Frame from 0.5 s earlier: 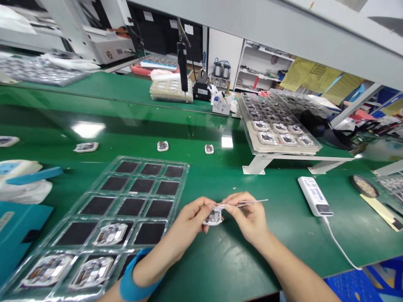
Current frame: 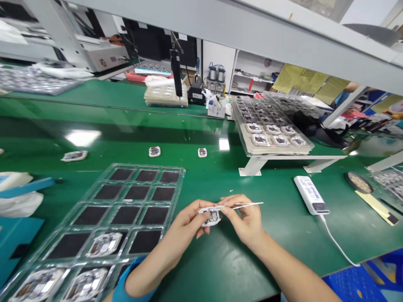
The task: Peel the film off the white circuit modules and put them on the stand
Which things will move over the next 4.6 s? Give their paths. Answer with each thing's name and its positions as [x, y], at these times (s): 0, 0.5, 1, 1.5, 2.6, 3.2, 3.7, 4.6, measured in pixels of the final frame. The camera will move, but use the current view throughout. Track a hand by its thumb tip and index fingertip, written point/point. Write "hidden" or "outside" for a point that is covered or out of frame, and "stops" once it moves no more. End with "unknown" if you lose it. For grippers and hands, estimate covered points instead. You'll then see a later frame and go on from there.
metal tweezers: [242, 206] [240, 210] [242, 204] [247, 211] [236, 217] [247, 205] [245, 199] [244, 218]
white circuit module: [211, 216] [208, 218] [213, 215] [217, 196] [234, 173] stops
white circuit module: [106, 243] [106, 243] [106, 243] [106, 243] [99, 240] [215, 215] [215, 215] [209, 217]
left hand: [214, 209]/[217, 211] [213, 208]/[215, 213] [222, 222]/[215, 211] [220, 200]/[221, 197] [112, 232]/[94, 241] [225, 211]/[222, 208] [218, 205]/[220, 206] [214, 205]/[215, 210]
right hand: [222, 209]/[223, 209] [220, 211]/[221, 212] [223, 206]/[223, 207] [227, 209]/[227, 208] [219, 217]/[218, 218] [226, 207]/[229, 205] [227, 202]/[230, 201] [220, 217]/[220, 219]

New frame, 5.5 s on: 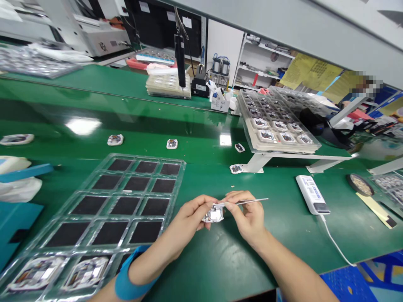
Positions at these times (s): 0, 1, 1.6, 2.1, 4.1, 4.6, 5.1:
metal tweezers: [247, 201] [244, 202] [247, 203] [246, 200] hidden [232, 240] [229, 234]
white circuit module: [38, 273] [38, 273] [38, 273] [38, 273] [38, 273] [38, 273] [125, 238]
left hand: [217, 201]/[220, 207] [219, 202]/[218, 209] [218, 205]/[220, 206] [223, 217]/[220, 199] [250, 159]/[250, 157] unknown
right hand: [227, 204]/[229, 204] [225, 204]/[225, 206] [225, 204]/[227, 204] [226, 201]/[227, 201] [210, 221]/[212, 218] [214, 236]/[210, 241] [212, 234]/[208, 238]

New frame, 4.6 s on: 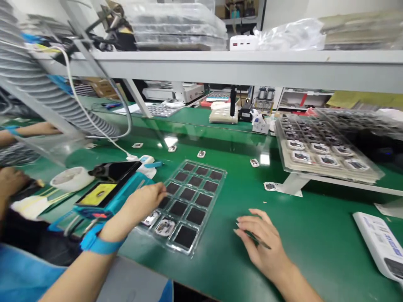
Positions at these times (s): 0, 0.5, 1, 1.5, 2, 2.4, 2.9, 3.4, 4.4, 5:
metal tweezers: [255, 238] [253, 234] [275, 211] [273, 207] [270, 210] [271, 222] [270, 206] [271, 206] [271, 215] [273, 208]
white circuit module: [150, 219] [184, 213] [228, 205] [246, 208] [243, 207] [240, 208] [241, 205] [240, 203] [240, 198] [243, 197]
right hand: [241, 230]/[237, 231] [239, 230]/[236, 230] [259, 209]/[262, 208] [256, 203]/[260, 203] [251, 209]/[255, 210] [250, 214]/[250, 216] [253, 205]/[257, 207] [254, 205]/[258, 207] [252, 209]/[253, 210] [256, 205]/[258, 205]

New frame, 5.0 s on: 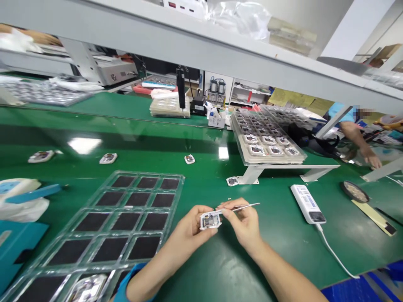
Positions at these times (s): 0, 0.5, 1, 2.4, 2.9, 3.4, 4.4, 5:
metal tweezers: [241, 207] [235, 228] [233, 228] [228, 228] [246, 199] [239, 203] [239, 220] [241, 220]
white circuit module: [210, 220] [210, 183] [190, 157] stops
white circuit module: [88, 289] hidden hidden hidden [209, 210] [211, 216] [209, 223] [209, 225]
left hand: [219, 229]/[214, 216] [211, 188]/[210, 180] [219, 171]/[219, 166] unknown
right hand: [223, 210]/[225, 210] [217, 227]/[220, 229] [216, 226]/[218, 229] [211, 228]/[213, 230] [236, 198]/[238, 197] [223, 206]/[227, 205] [217, 221]/[220, 222] [219, 221]/[220, 223]

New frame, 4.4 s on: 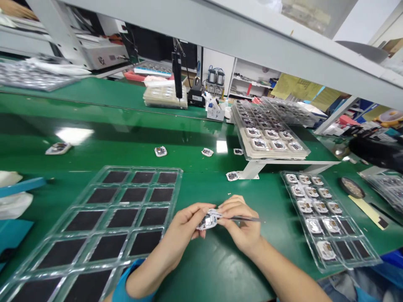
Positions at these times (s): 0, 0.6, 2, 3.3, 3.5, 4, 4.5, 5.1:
metal tweezers: [242, 218] [243, 217] [239, 209] [241, 209] [240, 214] [241, 214] [242, 225] [230, 226]
white circuit module: [209, 220] [209, 222] [211, 226] [211, 223] [211, 222] [211, 219] [207, 199] hidden
left hand: [214, 206]/[215, 211] [213, 208]/[217, 213] [216, 215]/[221, 220] [218, 218]/[220, 216] [216, 215]/[219, 214] [218, 221]/[218, 209] [212, 204]/[210, 194] [241, 161]/[239, 157]

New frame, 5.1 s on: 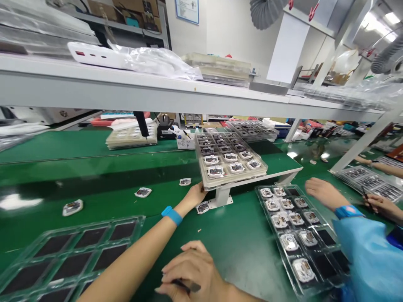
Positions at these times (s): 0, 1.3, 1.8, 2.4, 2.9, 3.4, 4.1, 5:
metal tweezers: [179, 285] hidden hidden [196, 297] [249, 223] [222, 231] [217, 237] [220, 245]
white circuit module: [215, 171] [215, 171] [215, 171] [218, 170] [212, 173] [187, 258] [184, 266] [180, 273]
right hand: [155, 292]/[162, 287] [330, 200]/[317, 202] unknown

